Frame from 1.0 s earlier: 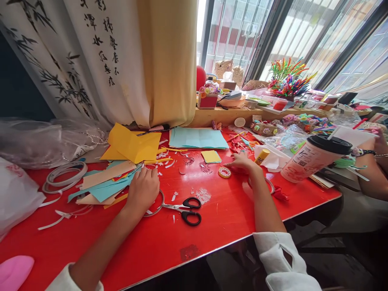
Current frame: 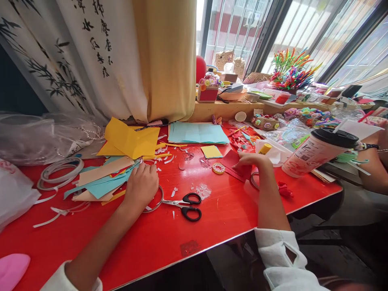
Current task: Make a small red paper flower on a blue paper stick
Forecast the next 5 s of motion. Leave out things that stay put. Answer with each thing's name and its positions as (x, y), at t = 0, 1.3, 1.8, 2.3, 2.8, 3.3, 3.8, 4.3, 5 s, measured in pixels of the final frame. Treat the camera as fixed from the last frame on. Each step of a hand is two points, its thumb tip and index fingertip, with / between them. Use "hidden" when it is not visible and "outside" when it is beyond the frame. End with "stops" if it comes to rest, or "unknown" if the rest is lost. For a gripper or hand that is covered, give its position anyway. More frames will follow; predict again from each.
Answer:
stack of red paper squares: (235, 166) (172, 166) (177, 173) (172, 167) (172, 167) (180, 159) (235, 155) stops
left hand: (157, 173)/(155, 169) (164, 170)/(165, 162) (161, 177)/(173, 179) (164, 171)/(165, 155) (165, 173)/(176, 162) (161, 169)/(162, 155) (152, 164)/(150, 155) stops
right hand: (236, 168)/(239, 163) (178, 170)/(178, 153) (180, 159)/(174, 163) (176, 168)/(178, 161) (176, 168)/(176, 154) (198, 155)/(187, 151) (241, 149)/(235, 146) (237, 151)/(230, 147) (242, 148)/(237, 144)

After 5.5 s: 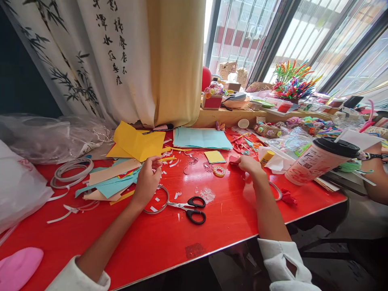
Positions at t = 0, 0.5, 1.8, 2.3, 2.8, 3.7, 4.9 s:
right hand: (239, 164)/(234, 162) (234, 153)/(229, 149) (165, 223)/(164, 200) unknown

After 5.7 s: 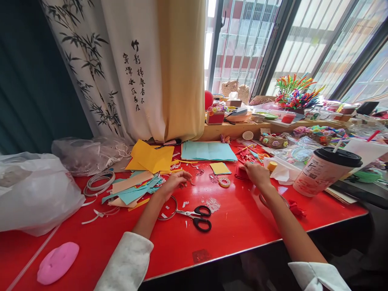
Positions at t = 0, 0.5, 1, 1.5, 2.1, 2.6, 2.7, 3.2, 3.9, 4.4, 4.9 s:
single red paper square: (242, 168) (230, 161) (176, 173) (181, 179) (182, 174) (184, 173) (186, 173) (183, 185) (183, 186) (183, 188) (188, 195)
left hand: (188, 181)/(192, 178) (193, 178)/(193, 181) (174, 170)/(171, 175) (176, 175)/(177, 170) (181, 176)/(178, 173) (178, 179)/(183, 170) (179, 182)/(186, 174) (184, 179)/(182, 177) (182, 177)/(183, 179) (182, 178)/(181, 183) (190, 184)/(187, 191)
right hand: (242, 167)/(246, 168) (232, 156)/(232, 156) (184, 173)/(186, 177) (186, 175)/(191, 182) (186, 178)/(183, 175) (193, 167)/(188, 169) (191, 170)/(188, 171) (186, 176)/(185, 178) (185, 177)/(186, 181) (185, 177)/(185, 180) (189, 177)/(191, 181)

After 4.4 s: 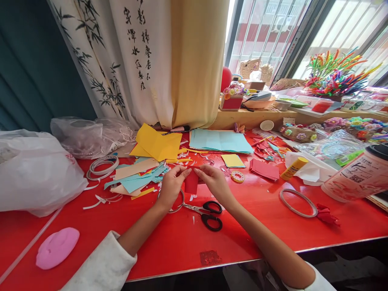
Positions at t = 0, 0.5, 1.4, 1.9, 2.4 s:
single red paper square: (192, 181) (198, 189) (194, 169) (198, 173) (198, 189)
left hand: (192, 169)/(190, 175) (200, 177)/(197, 184) (191, 169)/(188, 165) (200, 179)/(197, 167) (196, 186)/(200, 188)
right hand: (196, 169)/(195, 171) (199, 168)/(201, 173) (197, 167)/(200, 174) (196, 168)/(207, 176) (192, 177)/(206, 184)

